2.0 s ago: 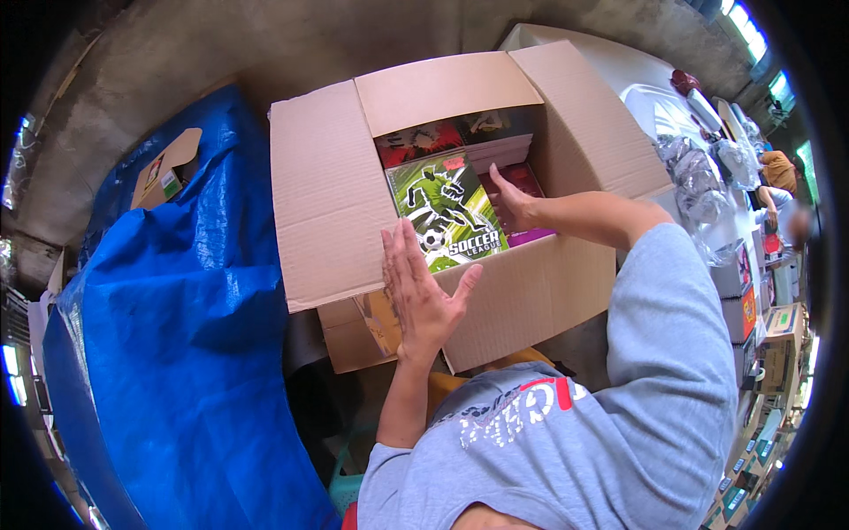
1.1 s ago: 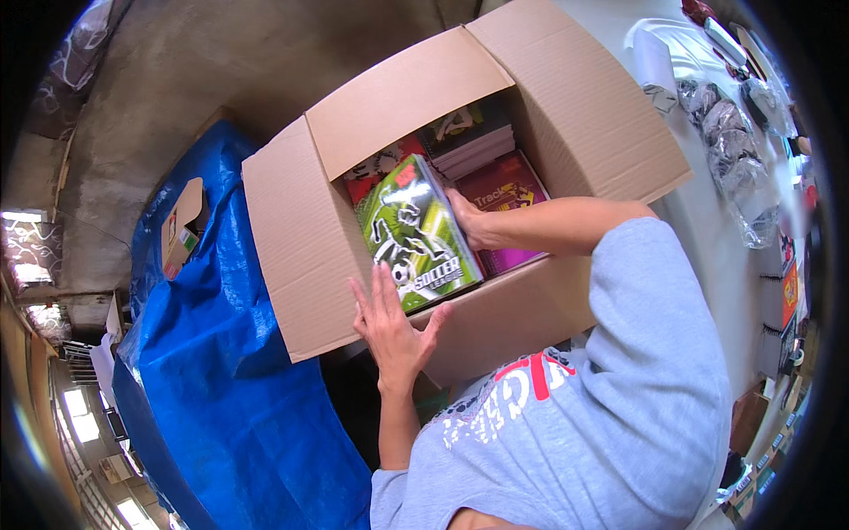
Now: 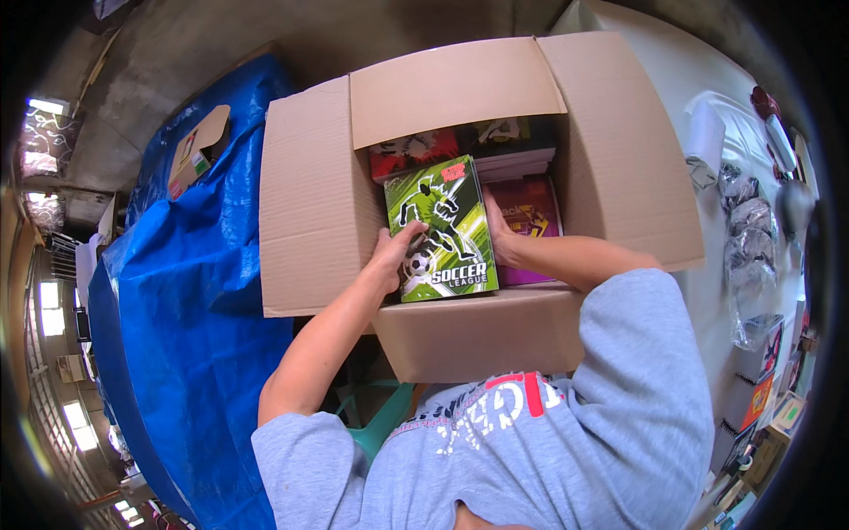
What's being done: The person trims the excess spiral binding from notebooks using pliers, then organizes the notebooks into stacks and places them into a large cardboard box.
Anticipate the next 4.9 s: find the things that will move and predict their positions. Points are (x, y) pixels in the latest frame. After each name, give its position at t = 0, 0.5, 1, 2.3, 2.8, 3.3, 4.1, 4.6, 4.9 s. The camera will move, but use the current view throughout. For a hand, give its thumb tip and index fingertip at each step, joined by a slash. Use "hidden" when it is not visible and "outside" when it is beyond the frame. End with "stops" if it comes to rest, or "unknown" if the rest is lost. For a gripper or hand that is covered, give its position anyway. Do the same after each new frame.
stack of green Soccer League notebooks: (442, 231) (431, 228) (338, 332) (672, 463) (713, 442) (713, 439) (712, 441) stops
white perforated plastic stool: hidden hidden hidden (530, 449) (530, 449) (530, 449) (528, 454) (558, 478) (602, 494)
left hand: (423, 227)/(402, 233) (407, 214)/(425, 227) (386, 145)/(437, 149) (678, 461)/(683, 433) (710, 431)/(705, 412) (715, 428)/(729, 416) (716, 404)/(713, 406) (713, 415)/(710, 412) (705, 414)/(709, 389)
right hand: (480, 188)/(446, 206) (467, 176)/(435, 203) (636, 177)/(508, 139) (650, 465)/(671, 448) (688, 457)/(709, 437) (678, 464)/(673, 452) (548, 421)/(543, 419) (572, 454)/(572, 457) (626, 509)/(630, 516)

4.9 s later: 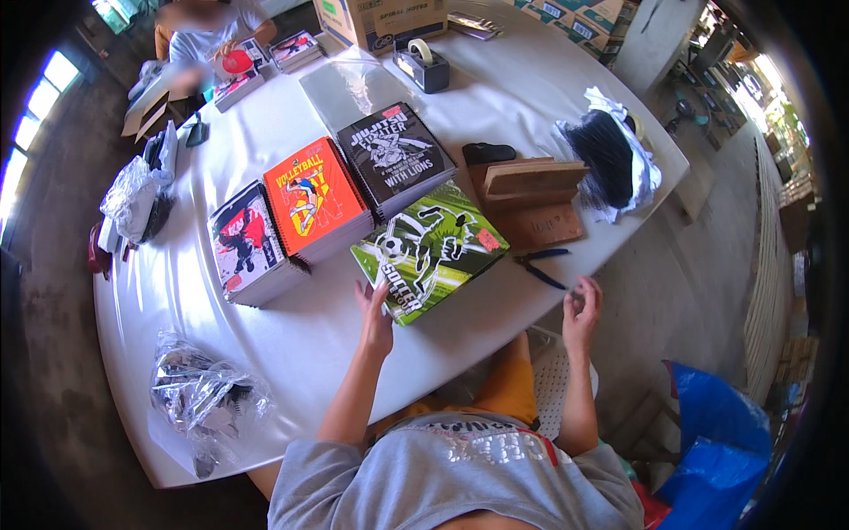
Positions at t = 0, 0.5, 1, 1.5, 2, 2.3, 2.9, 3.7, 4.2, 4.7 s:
brown wooden notebook stand: (531, 201) (531, 201) (531, 201) (531, 201) (531, 201) (531, 201) (531, 201) (556, 173) (546, 341) (488, 325)
left hand: (391, 293)/(366, 277) (411, 356)/(353, 348) (497, 402)/(493, 394) (467, 399)/(463, 395) (440, 373)/(435, 371) (446, 359)/(441, 359) (459, 381)/(456, 380) (565, 274)/(551, 251) (521, 390)/(469, 369) (460, 353)/(421, 351)
right hand: (570, 298)/(580, 278) (485, 332)/(498, 304) (528, 291)/(531, 283) (529, 294)/(529, 282) (503, 326)/(505, 312) (500, 344)/(500, 337) (504, 353)/(501, 349) (574, 148)/(578, 123) (563, 305)/(560, 283) (502, 260)/(498, 210)

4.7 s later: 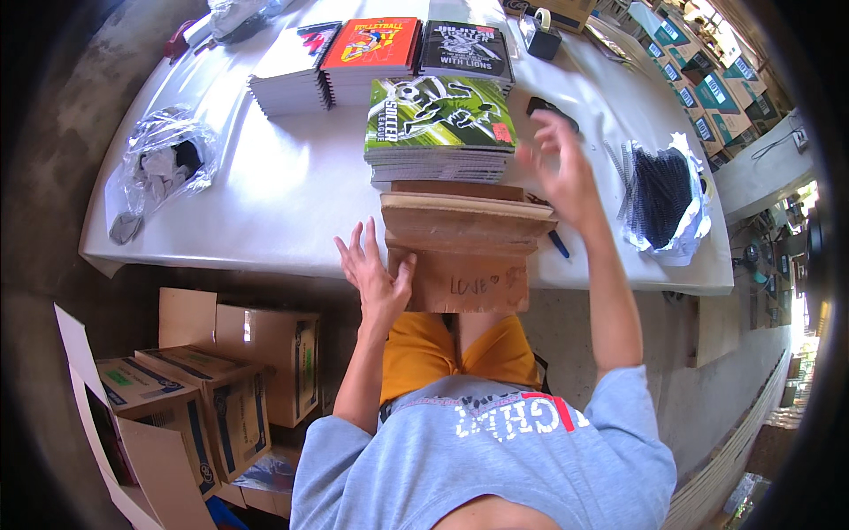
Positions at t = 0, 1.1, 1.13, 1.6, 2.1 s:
brown wooden notebook stand: (462, 246) (471, 217) stops
single green Soccer League notebook: hidden (467, 255) (465, 258) (447, 140) (466, 187)
left hand: (414, 258)/(377, 220) (397, 273)/(390, 249) (396, 276)/(387, 256) (380, 199)/(362, 184) (381, 224)/(377, 205)
right hand: (516, 155)/(539, 120) (514, 269)/(535, 233) (504, 272)/(524, 240) (534, 182)/(552, 149) (530, 210)/(537, 171)

